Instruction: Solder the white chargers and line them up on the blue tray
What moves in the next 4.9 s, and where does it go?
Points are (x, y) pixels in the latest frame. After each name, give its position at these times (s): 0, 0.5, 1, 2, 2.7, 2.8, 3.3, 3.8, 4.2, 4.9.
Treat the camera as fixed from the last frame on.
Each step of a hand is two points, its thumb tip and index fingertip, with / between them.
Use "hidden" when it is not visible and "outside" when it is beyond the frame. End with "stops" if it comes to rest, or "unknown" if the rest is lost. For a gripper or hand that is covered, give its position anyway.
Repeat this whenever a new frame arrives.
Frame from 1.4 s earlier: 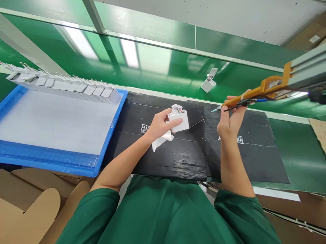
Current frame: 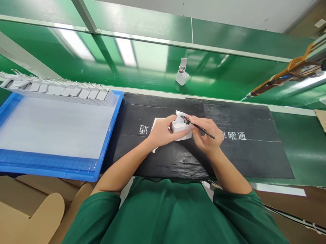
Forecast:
white charger: (181, 127) (181, 126) (161, 101) (145, 100) (148, 101) (148, 101) (147, 104) stops
white charger: (182, 75) (182, 75) (182, 75) (155, 88) (187, 127) (186, 129) (192, 126) (198, 124) (185, 124) (170, 113)
orange and silver pneumatic soldering tool: (295, 69) (295, 69) (295, 69) (295, 69) (295, 69) (295, 69) (295, 69) (295, 69) (295, 69) (263, 70)
black tweezers: (199, 127) (209, 124) (187, 98) hidden (172, 106) stops
left hand: (187, 131)/(178, 129) (184, 129)/(180, 123) (152, 103)/(162, 99) (147, 100)/(146, 93) (153, 102)/(150, 97) (153, 103)/(149, 96) (175, 118)/(174, 101) (188, 131)/(185, 113) (179, 121)/(179, 113) (174, 119)/(173, 112)
right hand: (191, 127)/(189, 121) (198, 124)/(200, 119) (188, 101)/(184, 98) (157, 90)/(158, 87) (178, 136)/(177, 121) (177, 138)/(176, 126) (175, 133)/(178, 120) (181, 129)/(184, 112) (255, 107)/(292, 90) (204, 102)/(223, 73)

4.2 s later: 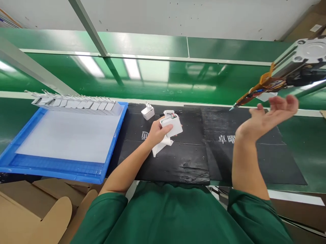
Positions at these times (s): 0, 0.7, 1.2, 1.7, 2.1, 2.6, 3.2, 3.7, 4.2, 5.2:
white charger: (172, 125) (168, 118) (167, 119) (168, 119) (170, 125) (167, 120) (162, 120) (172, 126) (174, 127) (164, 120)
orange and silver pneumatic soldering tool: (267, 81) (235, 80) (216, 94) (216, 96) (217, 101) (218, 108) (229, 80) (228, 81) stops
left hand: (174, 125)/(176, 119) (173, 125)/(172, 118) (176, 124)/(174, 119) (176, 124)/(175, 118) (181, 128)/(179, 117) (175, 124)/(173, 117) (168, 122)/(168, 117) (177, 129)/(176, 125) (175, 129)/(178, 117) (169, 121)/(164, 117)
right hand: (246, 110)/(276, 94) (196, 108)/(210, 83) (177, 123)/(183, 96) (180, 125)/(182, 100) unknown

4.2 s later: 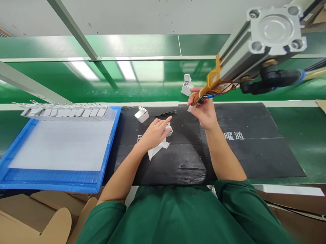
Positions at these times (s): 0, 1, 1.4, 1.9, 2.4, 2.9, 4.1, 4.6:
white charger: (142, 115) (140, 114) (130, 110) (122, 114) stops
white charger: (168, 129) (158, 122) (138, 114) (129, 117) stops
white charger: (187, 87) (187, 87) (187, 87) (156, 86) (182, 115) (177, 127) (171, 122) (171, 122)
orange and silver pneumatic soldering tool: (214, 81) (224, 78) (224, 80) (249, 71) (252, 77) (241, 81) hidden hidden
left hand: (170, 131)/(172, 118) (164, 123)/(158, 119) (143, 114)/(136, 105) (159, 94)/(144, 75) (173, 122)/(172, 95) (172, 134)/(179, 118) (177, 127)/(174, 117) (177, 127)/(175, 117)
right hand: (190, 110)/(191, 93) (190, 109)/(192, 92) (190, 109)/(191, 92) (191, 107)/(192, 94) (192, 105)/(191, 100) (190, 109)/(190, 95) (179, 125)/(180, 108) (181, 123)/(179, 107)

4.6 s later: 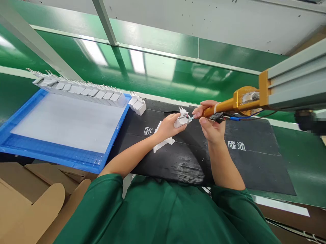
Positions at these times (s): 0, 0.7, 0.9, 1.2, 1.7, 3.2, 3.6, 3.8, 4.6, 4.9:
white charger: (182, 119) (186, 125) (185, 124) (185, 121) (177, 115) (177, 116) (179, 121) (182, 125) stops
orange and silver pneumatic soldering tool: hidden hidden hidden hidden (245, 92) (262, 86) (296, 90) stops
black tweezers: (172, 112) (172, 112) (172, 112) (172, 112) hidden hidden hidden hidden (215, 119) (210, 123)
left hand: (185, 125)/(186, 116) (192, 131)/(190, 122) (192, 131)/(190, 121) (188, 127)/(186, 118) (182, 116)/(178, 111) (181, 118)/(177, 114) (184, 126)/(180, 119) (185, 129)/(178, 124) (188, 129)/(186, 123) (188, 129)/(185, 125)
right hand: (200, 120)/(201, 105) (196, 132)/(197, 112) (196, 132)/(198, 112) unknown

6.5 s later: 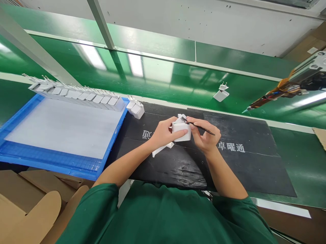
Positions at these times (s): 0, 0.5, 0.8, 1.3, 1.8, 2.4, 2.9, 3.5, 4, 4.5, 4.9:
white charger: (133, 107) (133, 107) (133, 107) (133, 107) (133, 107) (133, 107) (133, 107) (130, 105) (121, 105) (110, 112) (64, 130)
white charger: (138, 110) (138, 110) (138, 110) (138, 110) (138, 110) (138, 110) (138, 110) (135, 108) (129, 105) (123, 113) (78, 136)
white charger: (181, 130) (181, 130) (180, 120) (179, 121) (180, 122) (181, 122) (148, 114) (141, 111) (138, 105) (137, 113) (83, 143)
white charger: (221, 94) (221, 94) (221, 94) (221, 94) (221, 94) (221, 94) (221, 94) (221, 94) (152, 83) (178, 120) (187, 123)
black tweezers: (201, 127) (201, 128) (215, 117) (200, 130) (192, 130) (192, 126) (185, 121) (176, 130) stops
left hand: (187, 131)/(181, 129) (187, 131)/(181, 129) (178, 125)/(182, 119) (177, 122)/(177, 108) (176, 122)/(181, 113) (178, 124)/(182, 116) (149, 118)/(151, 116) (146, 113)/(136, 102) (128, 102)/(135, 100) (123, 104)/(135, 102) (110, 127)/(88, 113)
right hand: (190, 127)/(192, 124) (191, 127)/(193, 125) (205, 118)/(208, 115) (183, 123)/(186, 117) (180, 124)/(182, 120) (181, 121)/(180, 115) (181, 123)/(179, 119) (167, 101)/(170, 91) (156, 87)/(158, 85) (180, 123)/(180, 116) (191, 127)/(193, 119)

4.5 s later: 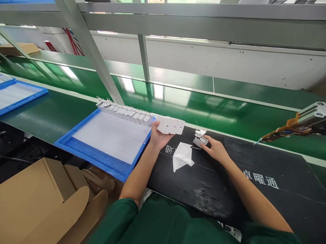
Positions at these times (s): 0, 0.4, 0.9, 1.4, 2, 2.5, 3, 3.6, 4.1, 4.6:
white charger: (162, 125) (134, 132) (128, 123) (104, 114) (96, 111) (100, 110) stops
white charger: (171, 126) (140, 137) (133, 125) (108, 117) (102, 113) (105, 112) stops
white charger: (179, 127) (147, 140) (138, 127) (113, 119) (107, 115) (111, 115) stops
white charger: (200, 140) (209, 144) (209, 144) (209, 144) (209, 144) (209, 144) (206, 142) (208, 141) (204, 140) (202, 144)
left hand: (162, 121)/(167, 120) (146, 137)/(133, 124) (139, 130)/(127, 116) (116, 122)/(97, 110) (110, 117)/(95, 117) (113, 120)/(106, 118) (188, 131)/(183, 124) (205, 140)/(200, 129) (205, 148)/(206, 137) (206, 143)/(204, 141)
right hand: (201, 143)/(201, 137) (213, 147)/(215, 141) (143, 154)/(139, 146) (143, 154)/(140, 147) (142, 155)/(139, 147) (209, 144)/(214, 127) (201, 148)/(203, 138) (202, 146)/(208, 135) (201, 148)/(206, 133) (297, 146)/(319, 138)

